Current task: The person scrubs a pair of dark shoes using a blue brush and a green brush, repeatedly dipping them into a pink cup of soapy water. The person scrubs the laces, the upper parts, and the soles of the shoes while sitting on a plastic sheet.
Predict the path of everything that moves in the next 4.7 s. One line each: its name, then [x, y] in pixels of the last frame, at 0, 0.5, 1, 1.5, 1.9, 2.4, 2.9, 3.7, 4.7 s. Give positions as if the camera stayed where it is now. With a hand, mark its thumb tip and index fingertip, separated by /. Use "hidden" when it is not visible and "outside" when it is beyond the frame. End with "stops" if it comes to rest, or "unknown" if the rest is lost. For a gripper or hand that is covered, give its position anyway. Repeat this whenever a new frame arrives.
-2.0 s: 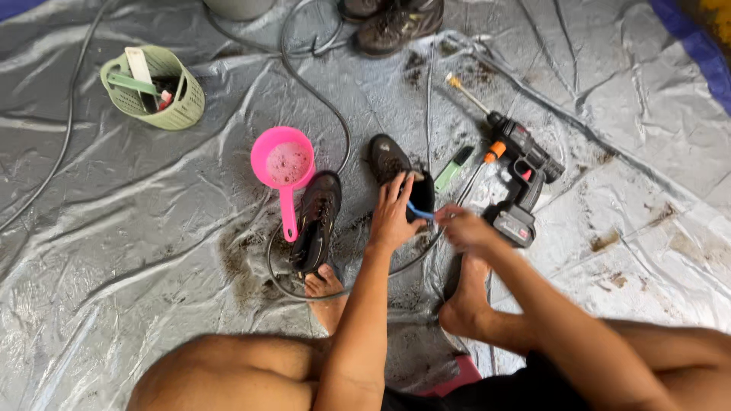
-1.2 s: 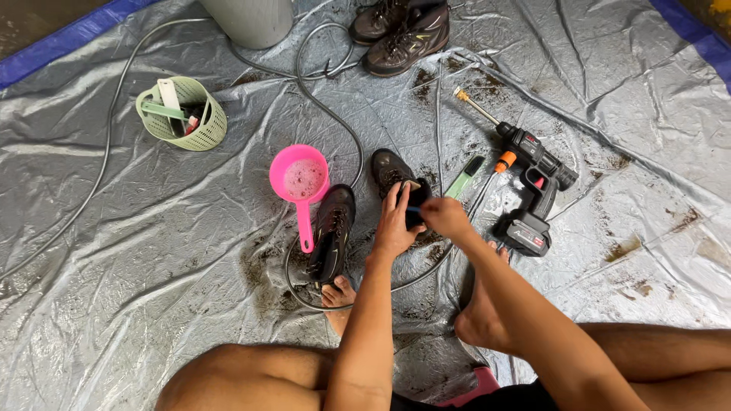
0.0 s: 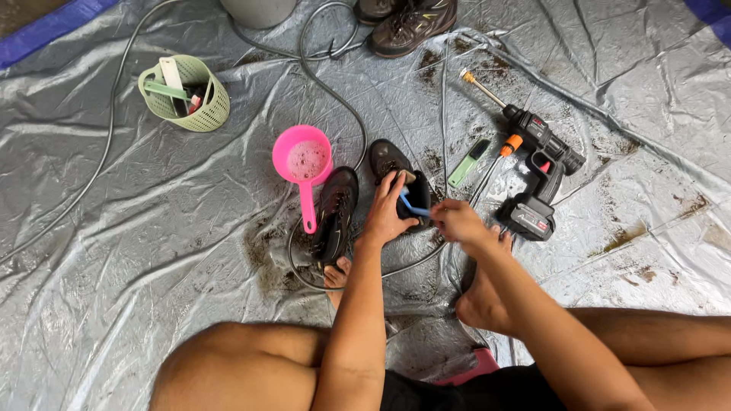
left hand: [417, 225]/[404, 174] [406, 219]/[399, 169] [409, 220]/[395, 166] [412, 220]/[399, 166] [421, 219]/[399, 166] [420, 218]/[400, 174] [421, 218]/[401, 169] [415, 227]/[399, 167] [417, 221]/[385, 180]
right hand: [434, 214]/[430, 215] [429, 224]/[424, 223] [441, 221]/[437, 221] [429, 212]/[425, 216] [438, 187]/[440, 193] [411, 171]/[418, 176] [416, 179]/[419, 186] [430, 230]/[425, 226] [420, 217]/[414, 206]

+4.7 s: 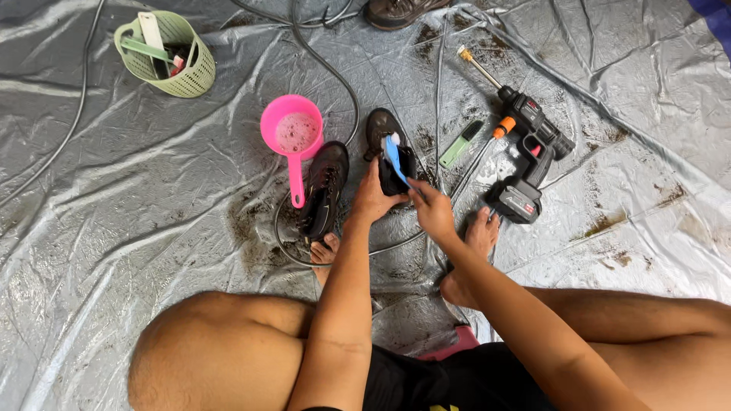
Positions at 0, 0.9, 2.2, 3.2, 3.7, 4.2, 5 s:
blue long-handled brush: [403, 177] [417, 174] [311, 128] [401, 153] [406, 156] [409, 154] [417, 145]
left hand: [409, 198]/[379, 155] [407, 195]/[389, 157] [408, 160]/[405, 157] [387, 161]/[403, 143] [384, 161]/[401, 143] [383, 162]/[396, 144] [383, 156]/[394, 144]
right hand: [412, 193]/[406, 183] [447, 169]/[454, 178] [326, 138]/[325, 139] [422, 172]/[420, 174] [425, 161]/[426, 165] [426, 161]/[427, 165] [440, 147]/[440, 148]

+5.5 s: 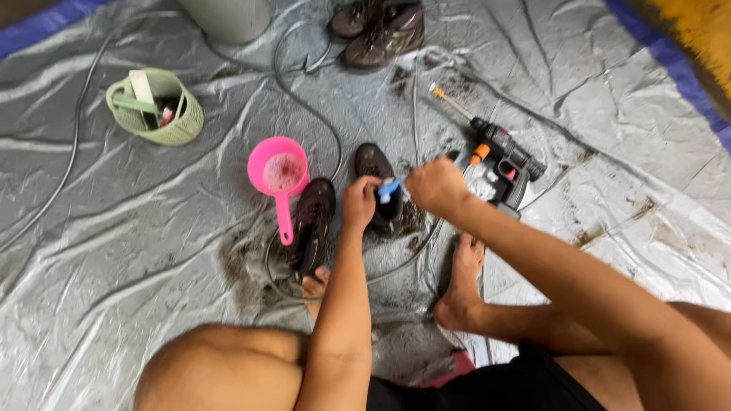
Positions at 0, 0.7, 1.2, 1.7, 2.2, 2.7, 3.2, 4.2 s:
blue long-handled brush: [400, 184] [400, 203] [387, 206] [397, 208] [395, 191] [393, 197] [394, 179] [389, 218]
left hand: [368, 186]/[378, 186] [370, 185]/[377, 181] [374, 189]/[381, 189] [377, 188]/[383, 184] [402, 216]/[379, 172] [405, 219]/[382, 172] [405, 220]/[382, 173] [389, 224]/[366, 167]
right hand: [426, 191]/[428, 198] [417, 229]/[417, 215] [392, 216]/[394, 211] [398, 227]/[406, 214] [421, 191]/[425, 190] [409, 184]/[415, 190] [408, 170]/[415, 177] [401, 231]/[402, 224]

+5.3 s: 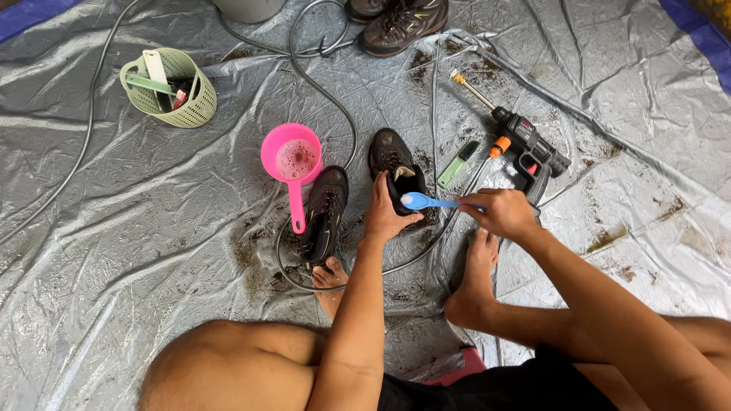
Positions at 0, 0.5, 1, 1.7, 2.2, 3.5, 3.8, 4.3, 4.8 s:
blue long-handled brush: [441, 203] [445, 190] [438, 187] [426, 202] [433, 180] [395, 183] [384, 190] [377, 187] [372, 210]
green scrub brush: [458, 164] [458, 164] [458, 164] [458, 164] [458, 164] [477, 143] [425, 130] [396, 145] [373, 149]
left hand: [424, 218]/[387, 169] [420, 215]/[390, 172] [419, 217]/[389, 173] [419, 218]/[388, 177] [422, 196]/[394, 153] [397, 160]/[393, 157] [383, 163]/[379, 160] [366, 162]/[363, 164] [371, 187]/[362, 183]
right hand: [463, 206]/[461, 202] [467, 192]/[465, 188] [454, 203]/[450, 197] [443, 212]/[441, 204] [443, 208]/[441, 205] [455, 162]/[474, 150] [419, 152]/[428, 135] [392, 165]/[400, 132] [368, 161]/[374, 136]

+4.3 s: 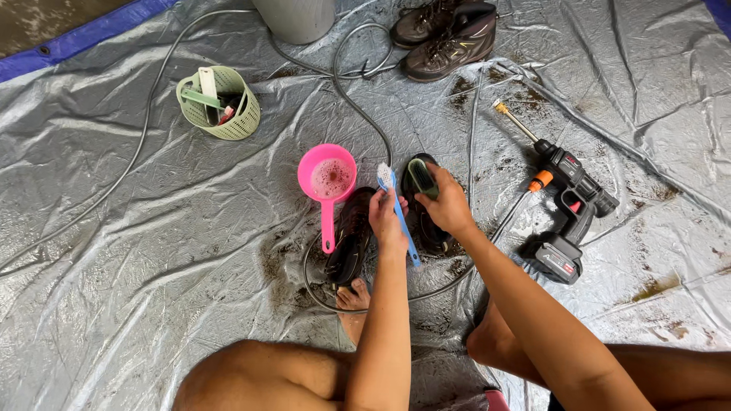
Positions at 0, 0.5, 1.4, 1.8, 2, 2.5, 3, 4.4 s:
blue long-handled brush: [400, 215] [393, 234] [395, 236] [396, 237] [391, 230] [396, 244] [402, 260] [316, 173]
green scrub brush: [423, 179] [400, 182] [360, 159] [342, 150] [334, 145] [457, 180] [446, 200] [438, 206]
left hand: [391, 189]/[388, 190] [395, 212]/[386, 207] [403, 225]/[400, 217] [400, 238]/[387, 230] [407, 229]/[386, 217] [431, 195]/[425, 190] [425, 189]/[422, 185] [319, 175]/[319, 168]
right hand: [417, 195]/[428, 162] [393, 190]/[401, 165] [332, 189]/[335, 187] [331, 183]/[323, 175] [346, 167]/[337, 146] [461, 197]/[454, 179] [456, 212]/[446, 198] [447, 220]/[439, 201]

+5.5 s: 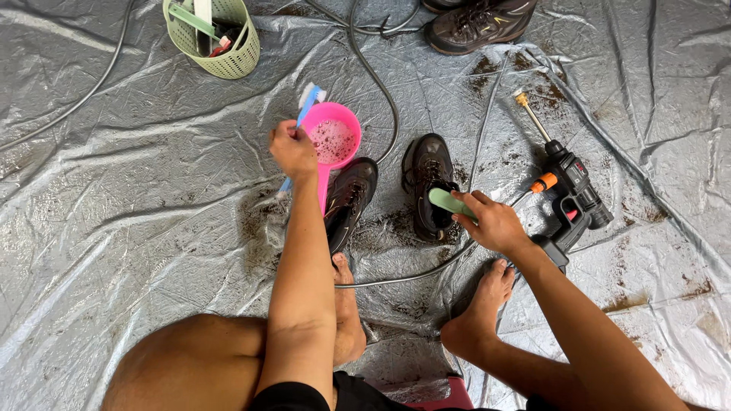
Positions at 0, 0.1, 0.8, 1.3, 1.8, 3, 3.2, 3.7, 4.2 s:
blue long-handled brush: [297, 132] [300, 132] [315, 137] [315, 136] [320, 144] stops
green scrub brush: [453, 204] [452, 205] [452, 204] [451, 205] [463, 224] [449, 230] [445, 202] [441, 239] [466, 224]
left hand: [301, 130]/[299, 126] [304, 127]/[301, 125] [319, 134]/[309, 128] [338, 138]/[320, 120] [434, 202]/[435, 198] [441, 178]/[439, 178] [446, 179]/[439, 183] [440, 177]/[435, 179] [443, 200]/[450, 197]
right hand: [456, 218]/[451, 197] [456, 218]/[451, 197] [455, 219]/[449, 196] [456, 219]/[452, 197] [472, 229]/[463, 212] [458, 240]/[447, 221] [443, 224]/[442, 197] [442, 243]/[447, 226] [466, 241]/[471, 217]

